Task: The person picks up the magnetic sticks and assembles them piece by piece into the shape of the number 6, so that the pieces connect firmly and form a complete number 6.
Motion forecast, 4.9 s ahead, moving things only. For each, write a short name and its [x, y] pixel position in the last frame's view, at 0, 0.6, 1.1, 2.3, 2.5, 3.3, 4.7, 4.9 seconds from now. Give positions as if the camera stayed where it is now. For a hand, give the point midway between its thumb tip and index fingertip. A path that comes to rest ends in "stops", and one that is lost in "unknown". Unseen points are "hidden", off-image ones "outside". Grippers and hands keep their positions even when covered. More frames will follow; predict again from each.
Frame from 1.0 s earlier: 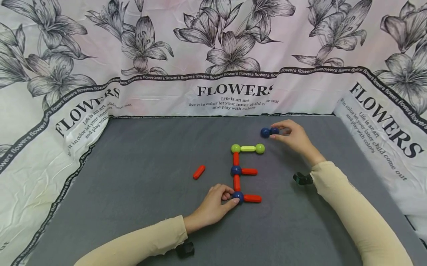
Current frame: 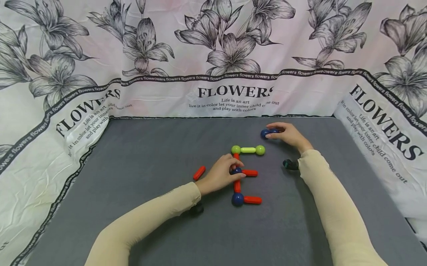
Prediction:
blue magnetic ball: [265, 134] [265, 134] [265, 132] [266, 165] [266, 169] [263, 172] stops
right hand: [269, 131] [268, 132] [269, 130] [269, 163] [269, 168] [266, 171] stops

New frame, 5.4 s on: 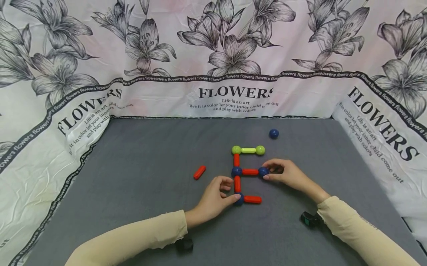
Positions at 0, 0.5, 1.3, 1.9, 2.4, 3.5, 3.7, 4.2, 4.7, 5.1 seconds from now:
red magnetic stick: [199, 172] [199, 172] [199, 172] [199, 172] [199, 172] [200, 172] [201, 171] [203, 168] [210, 159] [229, 155]
left hand: [240, 187] [239, 193] stops
right hand: [265, 171] [265, 171] [254, 159] [218, 155] [205, 166] [206, 169] [207, 168] [209, 165] [214, 158] [232, 156]

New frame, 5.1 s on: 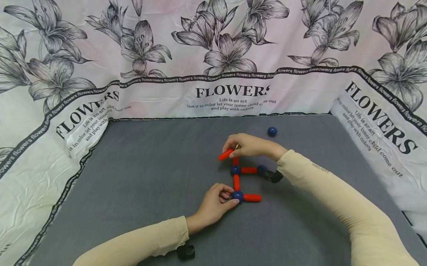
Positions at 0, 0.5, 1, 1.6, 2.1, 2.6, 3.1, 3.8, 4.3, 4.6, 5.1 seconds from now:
red magnetic stick: [226, 154] [246, 155] [258, 161] [265, 166] [267, 177] [267, 185] [265, 185] stops
left hand: [239, 195] [239, 196] [240, 196] [244, 176] [258, 165] [261, 169] stops
right hand: [229, 155] [249, 156] [260, 162] [267, 168] [269, 178] [269, 185] stops

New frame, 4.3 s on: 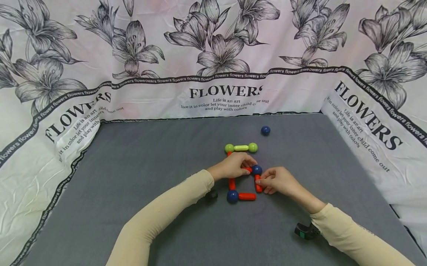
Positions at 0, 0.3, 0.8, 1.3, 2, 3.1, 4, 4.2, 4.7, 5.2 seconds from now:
blue magnetic ball: [266, 131] [266, 131] [266, 131] [266, 131] [265, 131] [268, 134] [274, 164] [273, 174] [267, 195] [263, 198]
right hand: [261, 181] [261, 182] [261, 181] [271, 155] [265, 129] [268, 133] [274, 163] [272, 174] [267, 194] [264, 197]

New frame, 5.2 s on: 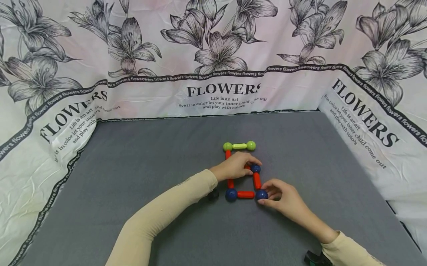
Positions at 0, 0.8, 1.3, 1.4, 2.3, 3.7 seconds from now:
blue magnetic ball: [256, 168] [256, 168] [256, 168] [256, 168] [256, 168] [240, 159]
blue magnetic ball: [262, 196] [260, 195] [260, 195] [260, 195] [260, 195] [245, 183]
red magnetic stick: [257, 181] [257, 181] [257, 181] [257, 181] [257, 181] [242, 171]
red, green and blue magnetic stick-and-ball assembly: [230, 169] [230, 169] [230, 169] [230, 169] [230, 169] [215, 160]
left hand: [260, 169] [258, 171] [253, 193] [252, 195] [251, 196] [236, 184]
right hand: [263, 195] [262, 194] [262, 194] [262, 194] [262, 194] [247, 183]

